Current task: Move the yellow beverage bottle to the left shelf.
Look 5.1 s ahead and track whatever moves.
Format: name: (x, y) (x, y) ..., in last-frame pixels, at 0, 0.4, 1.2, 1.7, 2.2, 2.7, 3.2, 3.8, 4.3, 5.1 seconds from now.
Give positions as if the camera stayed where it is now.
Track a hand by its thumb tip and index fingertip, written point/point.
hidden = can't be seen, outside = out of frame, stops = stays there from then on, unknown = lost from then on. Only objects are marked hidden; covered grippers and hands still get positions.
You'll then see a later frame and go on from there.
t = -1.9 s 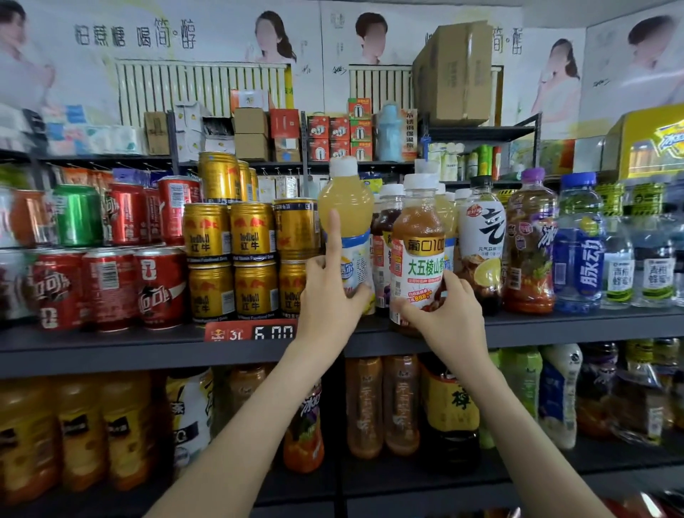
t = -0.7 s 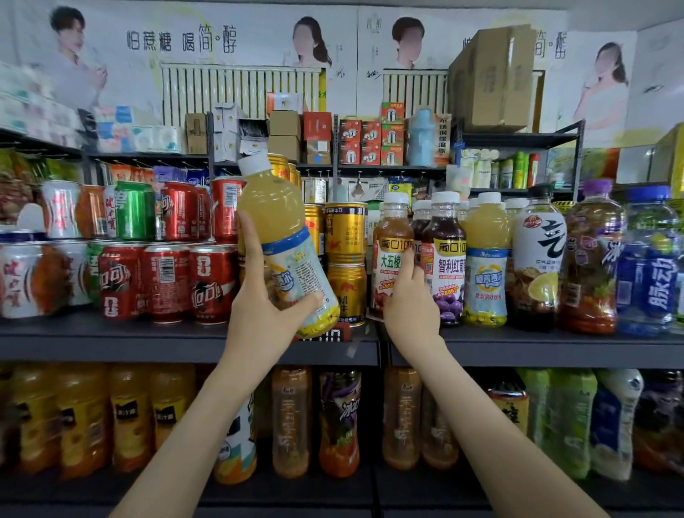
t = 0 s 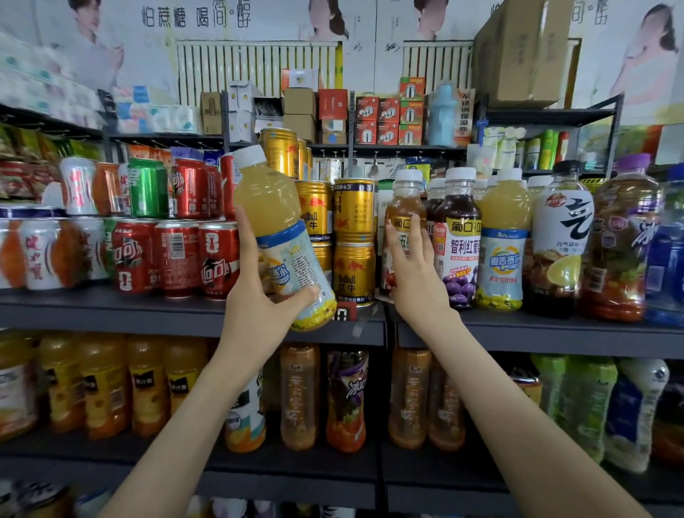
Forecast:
yellow drink bottle with blue label: (282, 239) (233, 285) outside outside outside (37, 366) (37, 361) (49, 343) stops
red pomegranate juice bottle: hidden outside outside outside outside outside outside outside outside (192, 365)
orange juice bottle with white label: hidden (1, 373) (1, 373) (1, 373) (18, 376) (35, 376) (38, 375) (16, 373) (28, 378) (28, 378)
left hand: (316, 285)/(237, 207) (265, 340)/(174, 260) outside outside outside outside outside outside outside (165, 450)/(177, 321)
right hand: (402, 279)/(394, 218) (248, 314)/(274, 262) outside outside outside/(38, 363) outside/(42, 361) outside/(41, 362) outside outside (176, 412)/(243, 352)

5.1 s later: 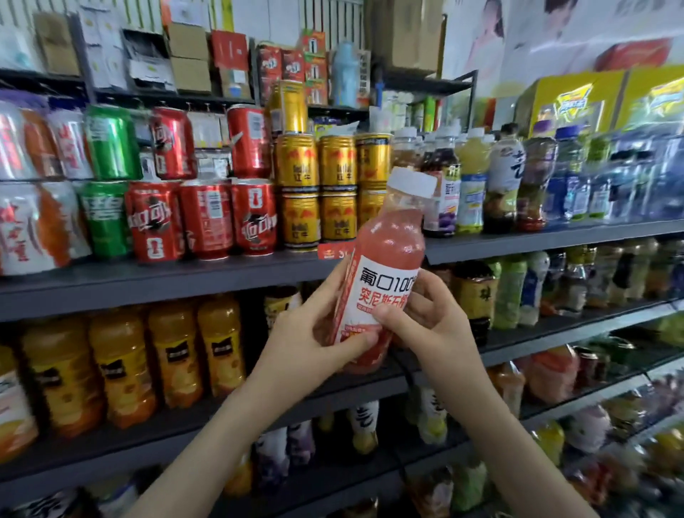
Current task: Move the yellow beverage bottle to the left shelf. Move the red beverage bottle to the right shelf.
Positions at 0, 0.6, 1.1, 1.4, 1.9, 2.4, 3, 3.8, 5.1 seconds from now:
red pomegranate juice bottle: (379, 276) (567, 192) (625, 184) (615, 177) (581, 185) (517, 182) (528, 178) (544, 198) hidden
dark soda bottle with white label and black cap: (504, 177) (504, 177) (514, 168) (499, 172) (507, 172) (481, 182) (500, 181) (501, 292) (396, 449)
left hand: (387, 332)/(356, 247) (523, 243)/(538, 184) (531, 185)/(500, 169) (515, 195)/(483, 177) (543, 189)/(505, 173) (504, 200)/(483, 181) (518, 203)/(500, 179) (511, 323)/(477, 280) (342, 517)/(319, 486)
right hand: (378, 310)/(388, 268) (528, 224)/(544, 205) (599, 210)/(615, 187) (595, 204)/(608, 182) (568, 204)/(574, 190) (508, 209)/(530, 183) (521, 195)/(516, 180) (513, 310)/(489, 294) (385, 472)/(393, 441)

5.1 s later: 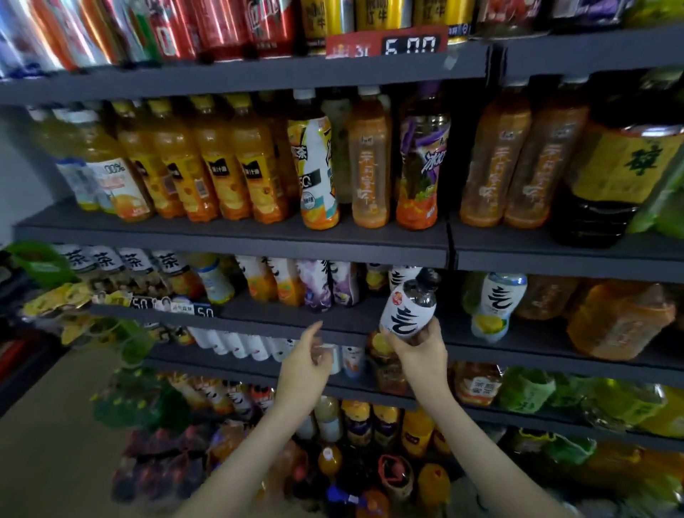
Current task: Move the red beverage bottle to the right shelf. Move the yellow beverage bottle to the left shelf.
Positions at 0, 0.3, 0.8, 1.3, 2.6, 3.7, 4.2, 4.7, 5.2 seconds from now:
dark soda bottle with white label and black cap: (404, 318) (384, 300) (368, 284) (371, 281) (369, 288) stops
pale blue soda bottle with white label: (497, 305) (497, 305) (497, 305) (497, 305) (497, 305) (239, 317) (205, 302) (234, 298) (226, 281)
yellow drink bottle with blue label: (213, 279) (213, 279) (213, 279) (213, 279) (213, 279) (213, 279) (213, 279) (208, 266) (173, 289)
left hand: (329, 347)/(321, 317) (323, 322)/(324, 299) (374, 312)/(357, 286) (380, 304)/(357, 284) (440, 339)/(433, 326) (178, 357)/(184, 346) (163, 307)/(169, 300) (217, 280)/(200, 258) (191, 294)/(182, 287)
right hand: (385, 332)/(409, 311) (366, 311)/(399, 293) (372, 306)/(385, 292) (392, 304)/(417, 289) (477, 308)/(509, 302) (224, 334)/(243, 313) (187, 312)/(215, 298) (216, 307)/(240, 292) (210, 293)/(239, 280)

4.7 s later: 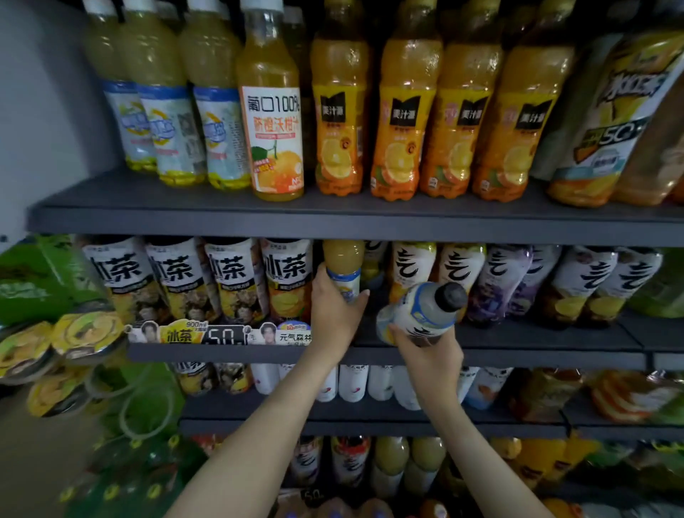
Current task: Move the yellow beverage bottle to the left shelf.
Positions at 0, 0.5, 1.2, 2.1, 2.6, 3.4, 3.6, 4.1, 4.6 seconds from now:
orange juice bottle with white label: (271, 107) (271, 107) (271, 107) (271, 107) (271, 107) (271, 103) (275, 106) (285, 95) outside
pale blue soda bottle with white label: (420, 313) (383, 291) (373, 277) (341, 259) (341, 259) (341, 259) (341, 259) hidden hidden
yellow drink bottle with blue label: (343, 272) (317, 307) (284, 301) (92, 131) (115, 128) (136, 122) (127, 120) (133, 152) (133, 152)
left hand: (366, 291)/(329, 261) (347, 313)/(334, 303) (310, 319)/(287, 294) (75, 149)/(35, 83) (101, 120)/(68, 101) (131, 156)/(75, 117) (145, 161)/(70, 105) (272, 176)/(260, 105) outside
right hand: (393, 329)/(420, 305) (364, 310)/(394, 290) (361, 302)/(395, 273) (29, 130)/(35, 50) (166, 155)/(181, 123) (256, 157)/(303, 116) (249, 153)/(309, 115) (238, 152)/(297, 117) outside

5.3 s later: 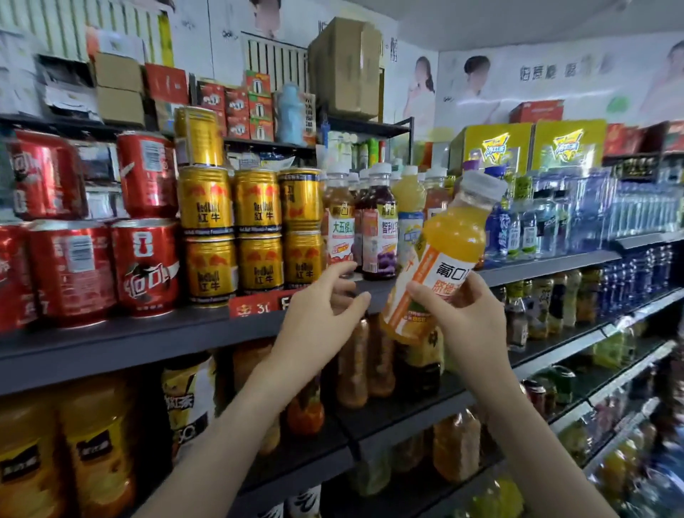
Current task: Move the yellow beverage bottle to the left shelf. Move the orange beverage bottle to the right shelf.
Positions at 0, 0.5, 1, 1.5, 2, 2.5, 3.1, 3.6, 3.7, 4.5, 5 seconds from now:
orange juice bottle with white label: (440, 260) (478, 223) (490, 226) (544, 221) (561, 223) (546, 223) (513, 225) (506, 224) (507, 225) (422, 223) (419, 221)
yellow drink bottle with blue label: (409, 214) (409, 214) (409, 214) (409, 214) (409, 214) (409, 214) (409, 214) (409, 215) (415, 214) (392, 224) (393, 226)
left hand: (369, 291)/(358, 258) (396, 244)/(368, 223) (434, 256)/(419, 237) (483, 239)/(469, 216) (483, 235)/(451, 227) (465, 238)/(440, 222) (428, 244)/(403, 225) (424, 242)/(395, 233) (433, 242)/(400, 235) (418, 249)/(393, 235) (416, 251)/(391, 236)
right hand: (410, 289)/(427, 271) (456, 245)/(465, 234) (472, 246)/(477, 234) (526, 234)/(532, 229) (546, 240)/(550, 231) (531, 241)/(538, 229) (501, 245)/(502, 230) (490, 246)/(499, 229) (490, 246)/(500, 228) (412, 237)/(425, 225) (404, 252)/(430, 216)

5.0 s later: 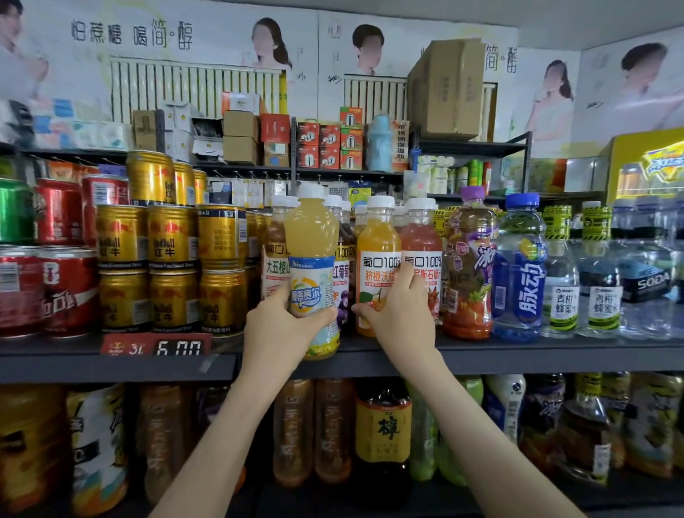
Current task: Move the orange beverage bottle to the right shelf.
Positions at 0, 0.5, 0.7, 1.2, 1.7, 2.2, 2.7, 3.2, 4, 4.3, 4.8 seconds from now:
yellow drink bottle with blue label: (313, 271) (315, 278) (310, 332) outside outside outside outside outside outside hidden hidden
left hand: (335, 307)/(314, 283) (344, 321)/(314, 284) (332, 396)/(309, 337) outside outside outside outside outside outside outside/(9, 334) (335, 332)/(330, 285)
right hand: (352, 303)/(403, 260) (330, 300)/(351, 273) (289, 372)/(306, 332) outside outside outside outside outside outside (37, 414)/(80, 367) (380, 349)/(403, 317)

